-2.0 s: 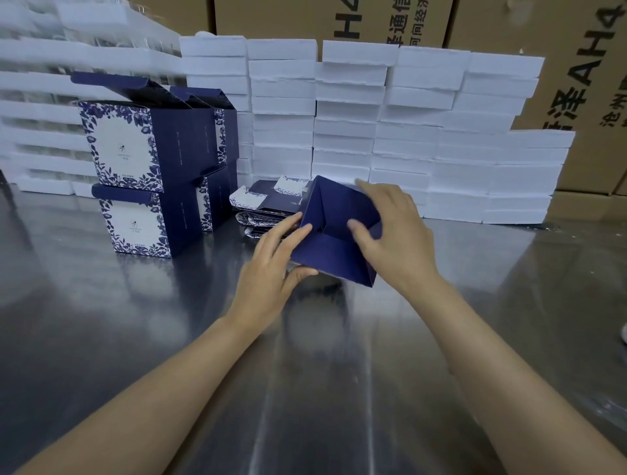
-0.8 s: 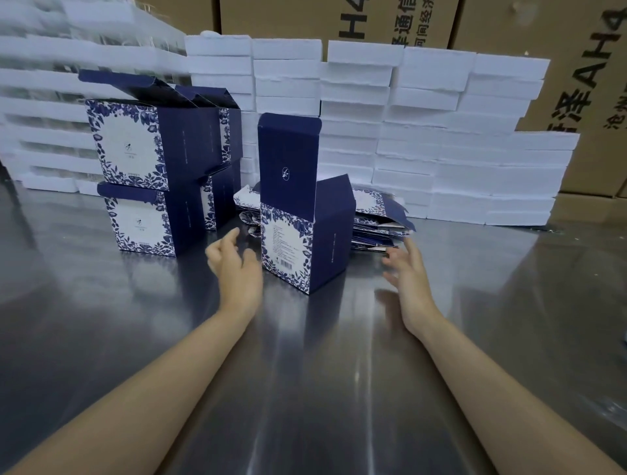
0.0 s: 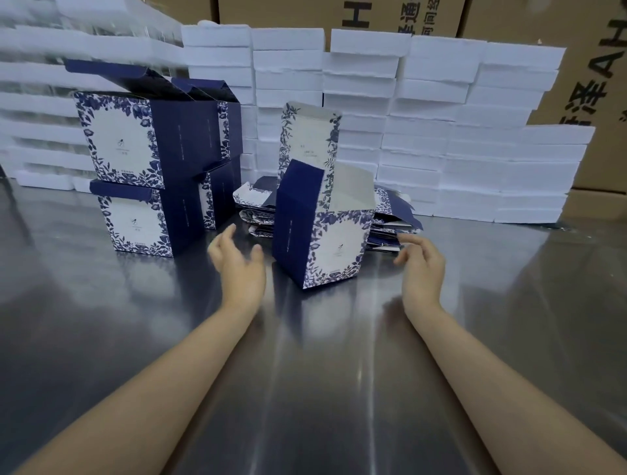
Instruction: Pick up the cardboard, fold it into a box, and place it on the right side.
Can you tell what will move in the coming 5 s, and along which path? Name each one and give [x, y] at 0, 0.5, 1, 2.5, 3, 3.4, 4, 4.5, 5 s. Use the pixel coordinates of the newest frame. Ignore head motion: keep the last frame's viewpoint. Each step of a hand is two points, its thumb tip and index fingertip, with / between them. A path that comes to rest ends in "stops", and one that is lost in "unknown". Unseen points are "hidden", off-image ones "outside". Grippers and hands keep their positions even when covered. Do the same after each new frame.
navy floral cardboard box: [321, 230] [324, 251] [324, 272] [335, 272] [337, 273] [333, 273] [342, 284] [340, 273] [336, 279]
left hand: [256, 246]/[237, 225] [286, 233]/[287, 227] [278, 227]/[296, 244] [304, 211]/[268, 234] [293, 233]/[281, 246] [320, 214]/[300, 222] [299, 228]/[298, 230] [289, 204]/[293, 209] [350, 194]/[352, 216]
right hand: [411, 250]/[398, 238] [375, 242]/[374, 218] [362, 229]/[362, 230] [373, 218]/[402, 240] [380, 247]/[396, 251] [353, 215]/[361, 227] [385, 226]/[392, 230] [381, 214]/[376, 220] [392, 177]/[355, 197]

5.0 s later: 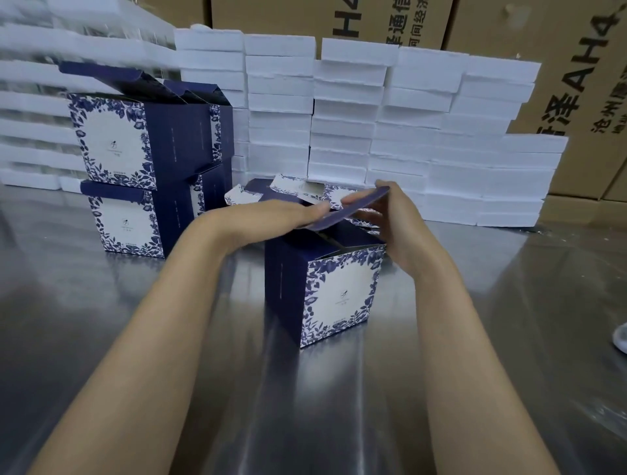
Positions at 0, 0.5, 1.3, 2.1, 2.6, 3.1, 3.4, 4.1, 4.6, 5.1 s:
navy floral cardboard box: [324, 279] [319, 271] [315, 266] [324, 272] [330, 268] [340, 274] [324, 272] [313, 280] [313, 278] [325, 271]
left hand: [337, 198]/[340, 219] [338, 254]/[318, 224] [315, 189]/[281, 217] [333, 201]/[332, 208] [321, 189]/[318, 204] [316, 251]/[335, 238] [289, 226]/[309, 227] [305, 215]/[290, 215] [308, 214]/[293, 218] [288, 214]/[301, 189]
right hand: [378, 183]/[343, 201] [336, 253]/[327, 228] [346, 195]/[341, 204] [337, 194]/[336, 202] [365, 178]/[363, 185] [368, 220]/[364, 208] [352, 227]/[347, 217] [346, 236]/[344, 243] [342, 219]/[344, 229] [345, 236]/[363, 246]

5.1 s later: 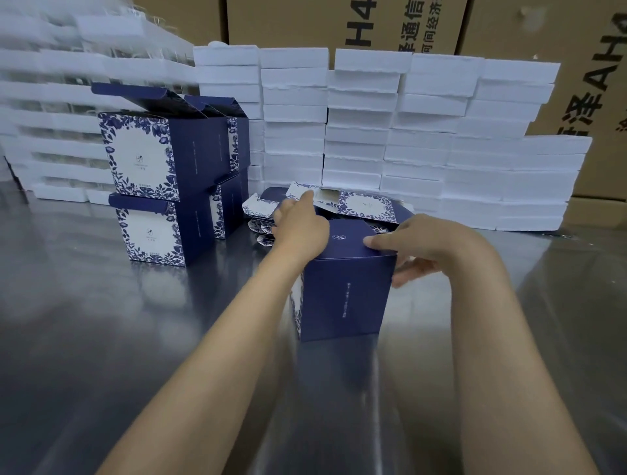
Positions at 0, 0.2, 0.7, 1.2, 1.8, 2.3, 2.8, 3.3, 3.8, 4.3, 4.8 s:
navy floral cardboard box: [343, 279] [331, 272] [331, 270] [331, 273] [332, 270] [333, 270] [345, 276] [331, 280] [332, 279] [329, 282] [332, 296]
left hand: [306, 223]/[318, 197] [309, 227]/[303, 224] [330, 247]/[318, 236] [337, 251]/[332, 241] [337, 251]/[329, 230] [335, 251]/[328, 230] [338, 217]/[325, 242] [348, 228]/[323, 220] [349, 234]/[320, 224] [331, 213]/[313, 219] [305, 230]/[295, 226]
right hand: [363, 244]/[381, 253] [375, 220]/[388, 215] [353, 234]/[367, 238] [322, 234]/[346, 229] [351, 230]/[351, 230] [359, 225]/[349, 226] [380, 251]/[375, 250] [366, 256]/[370, 220] [361, 242]/[356, 224] [377, 224]/[364, 229] [374, 262]/[386, 260]

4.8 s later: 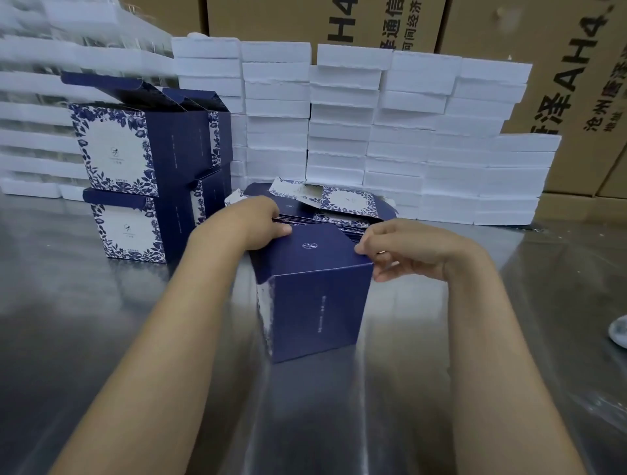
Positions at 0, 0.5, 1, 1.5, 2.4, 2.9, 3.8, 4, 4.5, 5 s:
navy floral cardboard box: [313, 289] [311, 287] [312, 286] [292, 293] [300, 290] [462, 262] [479, 244] [461, 237] [428, 202] [426, 203]
left hand: [287, 224]/[277, 221] [309, 219]/[286, 234] [306, 217]/[297, 227] [290, 215]/[272, 229] [257, 182]/[269, 178] [279, 268]/[290, 269] [281, 268]/[292, 270] [297, 268]/[299, 265] [301, 259]/[300, 253] [302, 253]/[303, 258]
right hand: [354, 255]/[365, 253] [345, 248]/[316, 234] [341, 230]/[326, 212] [327, 245]/[307, 229] [337, 281]/[313, 233] [473, 219]/[494, 242] [440, 247]/[531, 241] [424, 240]/[506, 236] [398, 212]/[459, 201] [419, 236]/[439, 219]

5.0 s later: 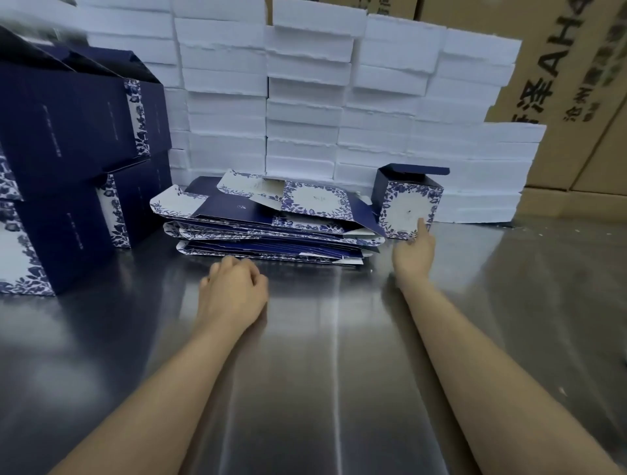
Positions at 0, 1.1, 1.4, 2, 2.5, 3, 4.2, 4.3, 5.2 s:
navy floral cardboard box: [277, 199] [277, 199] [277, 202] [431, 107] [349, 349] [349, 374] [333, 385] [327, 383] [358, 188]
left hand: [257, 270]/[259, 276] [253, 277]/[261, 297] [255, 278]/[265, 299] [239, 275]/[262, 278] [256, 263]/[295, 273] [327, 325]/[322, 296] [267, 300]/[287, 308] [256, 293]/[277, 298] [229, 256]/[275, 263]
right hand: [400, 241]/[422, 221] [292, 241]/[299, 226] [303, 244]/[307, 218] [494, 133]/[495, 94] [344, 261]/[333, 221] [318, 320]/[323, 283] [401, 274]/[372, 296] [388, 292]/[364, 308] [351, 275]/[341, 268]

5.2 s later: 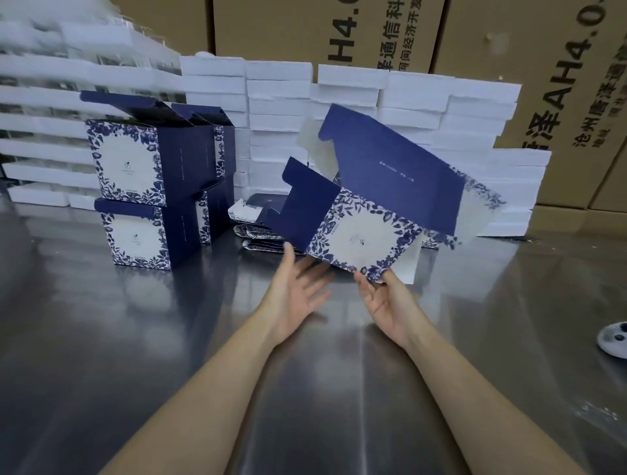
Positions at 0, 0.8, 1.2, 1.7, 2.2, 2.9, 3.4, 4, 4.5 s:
navy floral cardboard box: [377, 201] [355, 240] [295, 227] [349, 248] [323, 245] [341, 249] [337, 240] [352, 252] [339, 247]
left hand: [292, 243]/[319, 253] [276, 231]/[315, 244] [262, 244]/[276, 273] [298, 247]/[296, 281] [267, 246]/[279, 272] [302, 266]/[299, 241] [303, 279]/[301, 223] [309, 283]/[328, 234] [291, 244]/[285, 236]
right hand: [373, 262]/[365, 257] [377, 285]/[365, 270] [381, 271]/[392, 244] [399, 256]/[412, 236] [358, 302]/[352, 245] [368, 275]/[354, 245] [361, 243]/[338, 229] [381, 246]/[350, 215] [379, 237]/[361, 206]

